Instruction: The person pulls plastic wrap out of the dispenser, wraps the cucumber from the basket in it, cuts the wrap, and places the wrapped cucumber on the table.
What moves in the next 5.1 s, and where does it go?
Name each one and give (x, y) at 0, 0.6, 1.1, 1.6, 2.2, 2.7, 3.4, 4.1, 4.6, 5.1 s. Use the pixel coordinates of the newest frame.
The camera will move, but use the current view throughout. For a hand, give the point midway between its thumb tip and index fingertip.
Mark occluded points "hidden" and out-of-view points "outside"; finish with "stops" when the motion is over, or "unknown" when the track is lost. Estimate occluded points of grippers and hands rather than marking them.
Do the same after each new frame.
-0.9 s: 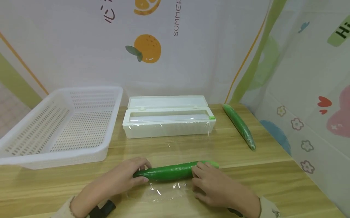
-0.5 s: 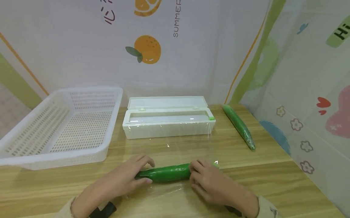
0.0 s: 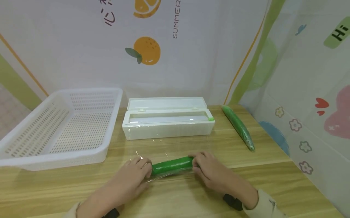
left hand: (147, 182) (140, 165) (139, 162) (136, 164) (141, 158) (142, 161) (141, 163) (145, 172) (159, 181) (162, 173)
right hand: (191, 169) (190, 162) (203, 160) (204, 155) (200, 152) (200, 153) (197, 154) (195, 160) (196, 160) (192, 162)

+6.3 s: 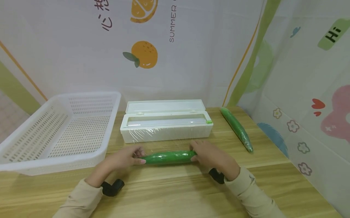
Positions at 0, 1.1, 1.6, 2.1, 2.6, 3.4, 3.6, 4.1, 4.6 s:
green cucumber: (170, 157) (169, 152) (169, 148) stops
left hand: (143, 160) (136, 161) (137, 156) (136, 153) (162, 141) (208, 131) (209, 131) (202, 128) (188, 127)
right hand: (189, 155) (188, 150) (189, 146) (189, 145) (205, 134) stops

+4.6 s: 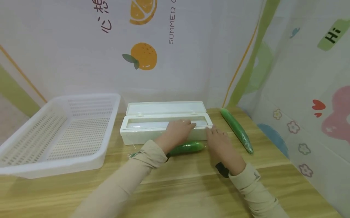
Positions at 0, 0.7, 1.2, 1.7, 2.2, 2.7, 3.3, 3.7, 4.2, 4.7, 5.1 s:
green cucumber: (174, 150) (174, 150) (174, 150) (174, 150) (174, 150) (174, 150) (169, 149) (168, 149) (169, 156) (169, 162) (169, 159)
clear plastic wrap sheet: (175, 148) (175, 148) (175, 148) (175, 148) (175, 148) (175, 148) (169, 146) (168, 146) (168, 152) (168, 157) (168, 156)
small green slide cutter: hidden (169, 126) (170, 127) hidden hidden hidden (124, 127) stops
left hand: (188, 129) (162, 131) (165, 126) (160, 126) (128, 127) (124, 129) (152, 150) (152, 152) (153, 157) (151, 160) (152, 155)
right hand: (205, 134) (204, 134) (205, 133) (206, 133) (206, 133) (206, 134) (192, 138) (188, 147) (189, 160) (188, 164) (185, 159)

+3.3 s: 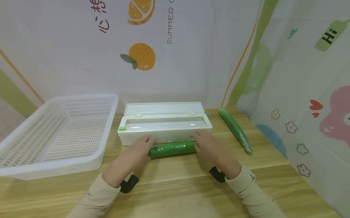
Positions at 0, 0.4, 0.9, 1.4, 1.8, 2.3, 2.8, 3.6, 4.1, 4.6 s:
green cucumber: (167, 150) (166, 149) (167, 157) (167, 163) (167, 160) (168, 156) (168, 159) (169, 155) (170, 145) (174, 142)
clear plastic wrap sheet: (167, 147) (166, 147) (166, 153) (166, 158) (166, 157) (167, 156) (167, 159) (168, 154) (170, 145) (173, 141)
left hand: (150, 151) (150, 152) (151, 158) (149, 160) (151, 156) (155, 158) (153, 159) (149, 153) (149, 145) (150, 141)
right hand: (191, 138) (186, 147) (187, 160) (186, 164) (184, 160) (183, 157) (183, 159) (181, 152) (187, 140) (199, 130)

